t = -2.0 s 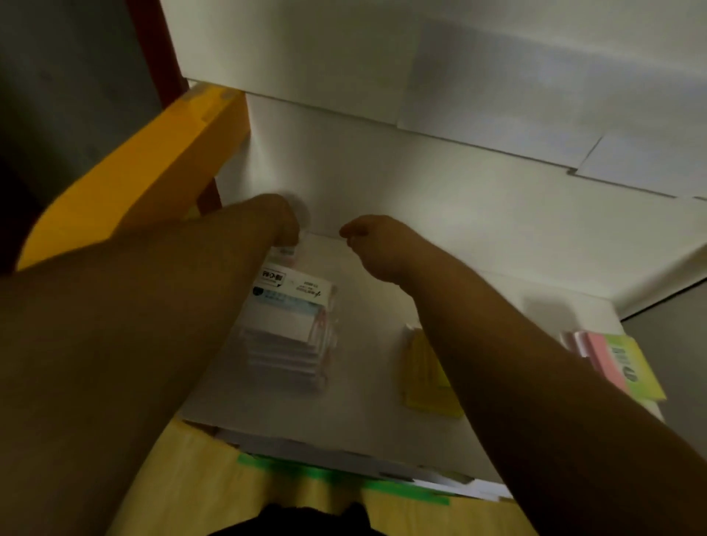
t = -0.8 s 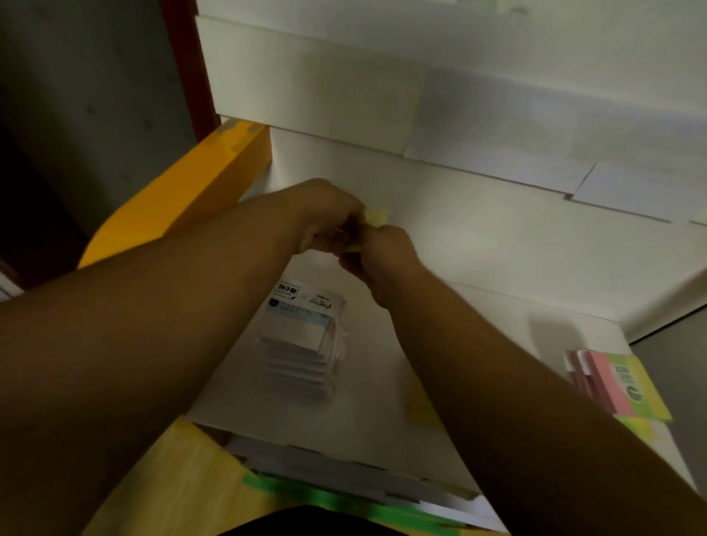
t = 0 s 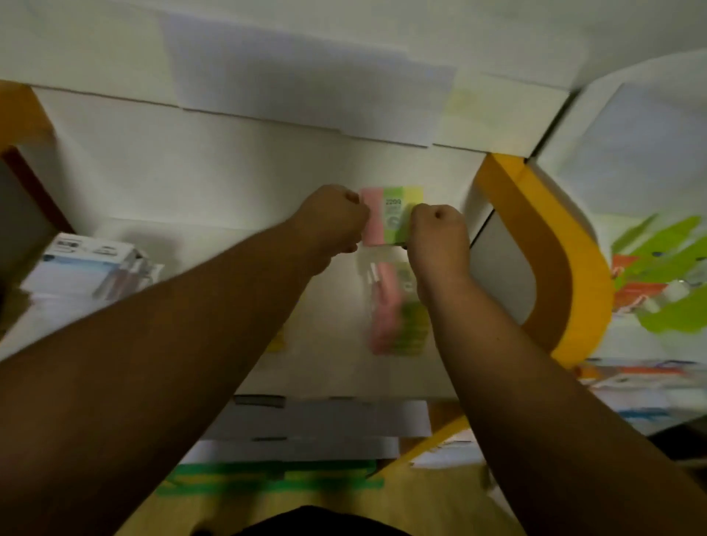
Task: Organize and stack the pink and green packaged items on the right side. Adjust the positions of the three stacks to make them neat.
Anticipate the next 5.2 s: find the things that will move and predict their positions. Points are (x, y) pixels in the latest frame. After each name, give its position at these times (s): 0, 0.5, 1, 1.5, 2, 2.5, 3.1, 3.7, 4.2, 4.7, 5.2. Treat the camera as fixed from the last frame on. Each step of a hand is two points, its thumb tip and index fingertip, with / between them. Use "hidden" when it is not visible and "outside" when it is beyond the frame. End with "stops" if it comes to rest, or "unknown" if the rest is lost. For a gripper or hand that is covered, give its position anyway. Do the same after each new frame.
pink and green sticky note pack: (390, 216) (410, 271) (398, 274) (403, 278) stops
stack of white note packs: (86, 276) (86, 276) (86, 276) (86, 276) (86, 276) (93, 287) (124, 284) (110, 282) (113, 282) (123, 283) (143, 284)
left hand: (362, 210)/(369, 214) (390, 254)/(388, 253) (381, 249)/(363, 242) (138, 209)/(153, 197) outside (37, 250)/(77, 255) (73, 265)/(112, 261) (63, 302)/(62, 261) (75, 298)/(59, 256) (100, 318)/(71, 264) (106, 328)/(103, 293)
right hand: (422, 210)/(414, 224) (434, 262)/(429, 268) (427, 256)/(432, 257) (277, 231)/(273, 212) (95, 245)/(97, 234) (143, 268)/(165, 261) (148, 274)/(168, 251) (131, 298)/(163, 264) (133, 308)/(172, 268) (128, 319)/(172, 268) (136, 330)/(168, 292)

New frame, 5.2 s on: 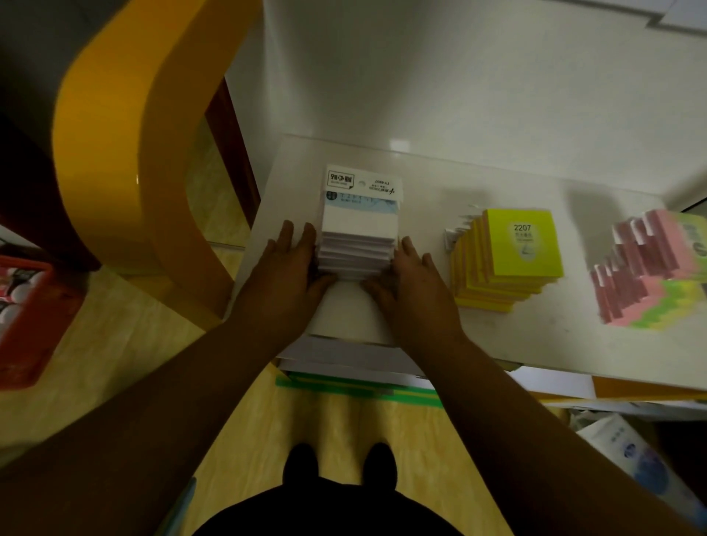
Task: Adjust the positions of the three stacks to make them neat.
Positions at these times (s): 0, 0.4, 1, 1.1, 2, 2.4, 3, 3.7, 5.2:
stack of white note packs: (359, 221) (359, 217) (364, 212) (363, 212) (363, 217) (358, 215) (355, 212) (354, 210) (342, 201)
left hand: (337, 268)/(315, 225) (337, 271)/(309, 215) (326, 179)/(320, 169) (327, 182)/(316, 170) (328, 237)/(317, 200) (334, 244)/(327, 207) (344, 257)/(328, 215) (327, 257)/(321, 236) (292, 168)/(326, 172)
right hand: (365, 272)/(383, 232) (379, 272)/(391, 233) (397, 193)/(400, 172) (393, 192)/(399, 169) (382, 247)/(401, 209) (373, 247)/(385, 213) (360, 259)/(375, 218) (362, 255)/(372, 227) (391, 178)/(377, 174)

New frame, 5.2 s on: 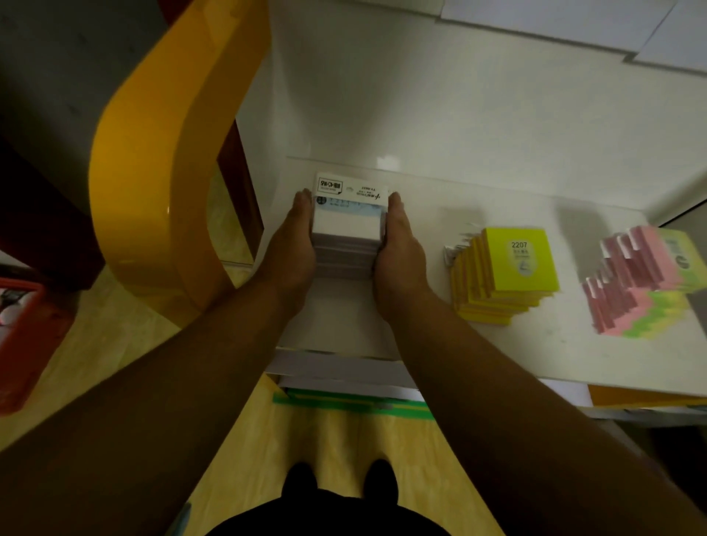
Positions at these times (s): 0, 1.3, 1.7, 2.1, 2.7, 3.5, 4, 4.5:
stack of yellow sticky note packs: (505, 273) (505, 273) (506, 273) (505, 273) (471, 240) stops
left hand: (300, 192)/(333, 195) (514, 241)/(482, 193) (504, 256)/(464, 215) (487, 256)/(453, 229) (465, 222)/(434, 209) (446, 280)/(436, 262) (447, 281)/(427, 249) (454, 276)/(427, 247)
right hand: (394, 200)/(380, 195) (580, 252)/(567, 207) (544, 256)/(536, 228) (550, 259)/(536, 228) (513, 224)/(496, 204) (485, 282)/(479, 256) (485, 284)/(484, 257) (486, 281)/(487, 259)

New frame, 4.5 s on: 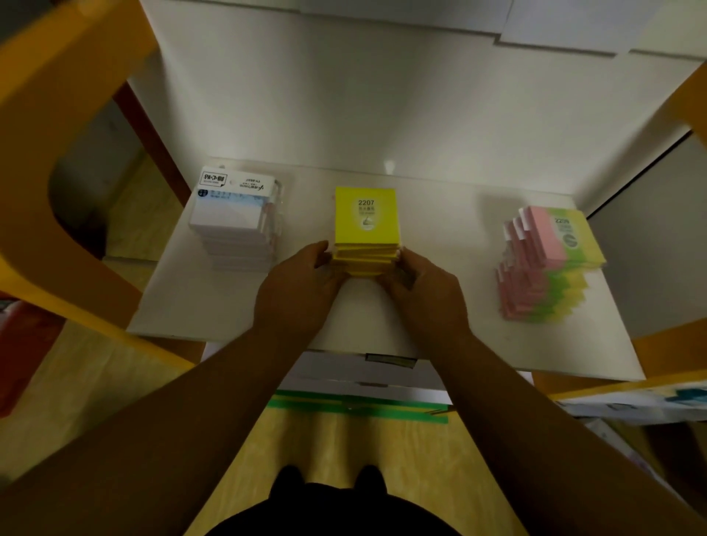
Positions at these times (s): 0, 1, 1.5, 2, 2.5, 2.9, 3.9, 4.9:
left hand: (346, 263)/(327, 236) (336, 257)/(334, 245) (342, 250)/(339, 230) (343, 246)/(335, 219) (343, 244)/(339, 224) (340, 232)/(338, 216) (334, 195)/(360, 207) (420, 170)/(411, 135)
right hand: (380, 268)/(387, 246) (389, 261)/(391, 251) (391, 258)/(397, 249) (388, 261)/(398, 245) (391, 250)/(400, 229) (393, 252)/(400, 237) (408, 193)/(385, 192) (567, 220)/(549, 189)

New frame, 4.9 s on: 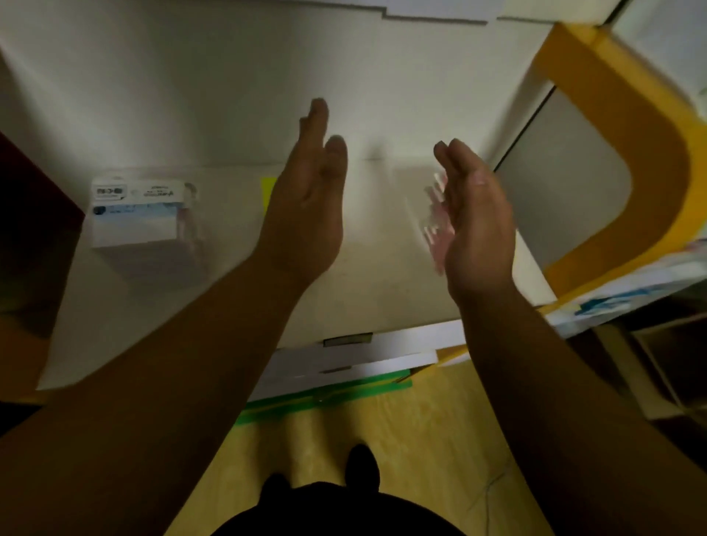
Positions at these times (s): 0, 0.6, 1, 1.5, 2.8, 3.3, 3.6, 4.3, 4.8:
pink and green sticky note pack: (473, 191) (473, 191) (467, 192) (426, 181) (435, 191) (420, 191) (431, 190) (430, 199) (433, 201)
stack of pink and green sticky note packs: (440, 230) (440, 230) (460, 231) (423, 222) (427, 231) (416, 229) (425, 225) (425, 232) (428, 234)
left hand: (334, 147)/(317, 114) (454, 179)/(432, 163) (439, 201)/(435, 207) (401, 195)/(413, 199) (429, 203)/(368, 179) (422, 256)/(394, 217) (445, 249)/(372, 182) (426, 241)/(396, 195) (428, 237)/(400, 198)
right hand: (471, 174)/(451, 150) (557, 183)/(547, 163) (511, 192)/(484, 190) (465, 187)/(439, 183) (458, 213)/(468, 180) (432, 257)/(433, 222) (438, 254)/(461, 190) (440, 243)/(446, 208) (446, 237)/(447, 211)

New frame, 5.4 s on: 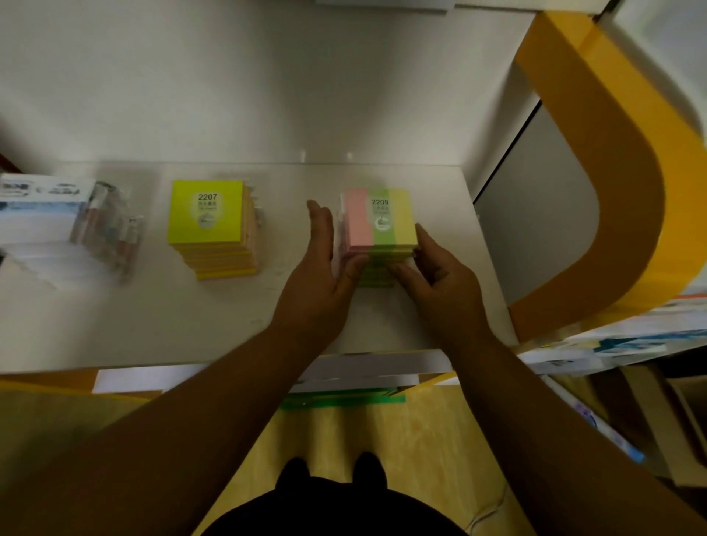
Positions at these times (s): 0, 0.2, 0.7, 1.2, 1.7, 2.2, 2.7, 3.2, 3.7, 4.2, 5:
left hand: (365, 251)/(317, 199) (355, 244)/(334, 203) (364, 236)/(342, 182) (325, 194)/(354, 205) (335, 202)/(354, 211) (356, 275)/(340, 246) (352, 272)/(339, 243) (348, 268)/(341, 252) (352, 269)/(340, 255) (351, 250)/(345, 219) (365, 261)/(323, 200)
right hand: (394, 261)/(410, 223) (397, 246)/(403, 218) (390, 238)/(417, 199) (427, 185)/(398, 183) (407, 187)/(381, 194) (384, 277)/(384, 253) (388, 270)/(391, 241) (388, 268)/(388, 251) (387, 270)/(392, 251) (392, 255)/(395, 231) (389, 246)/(421, 198)

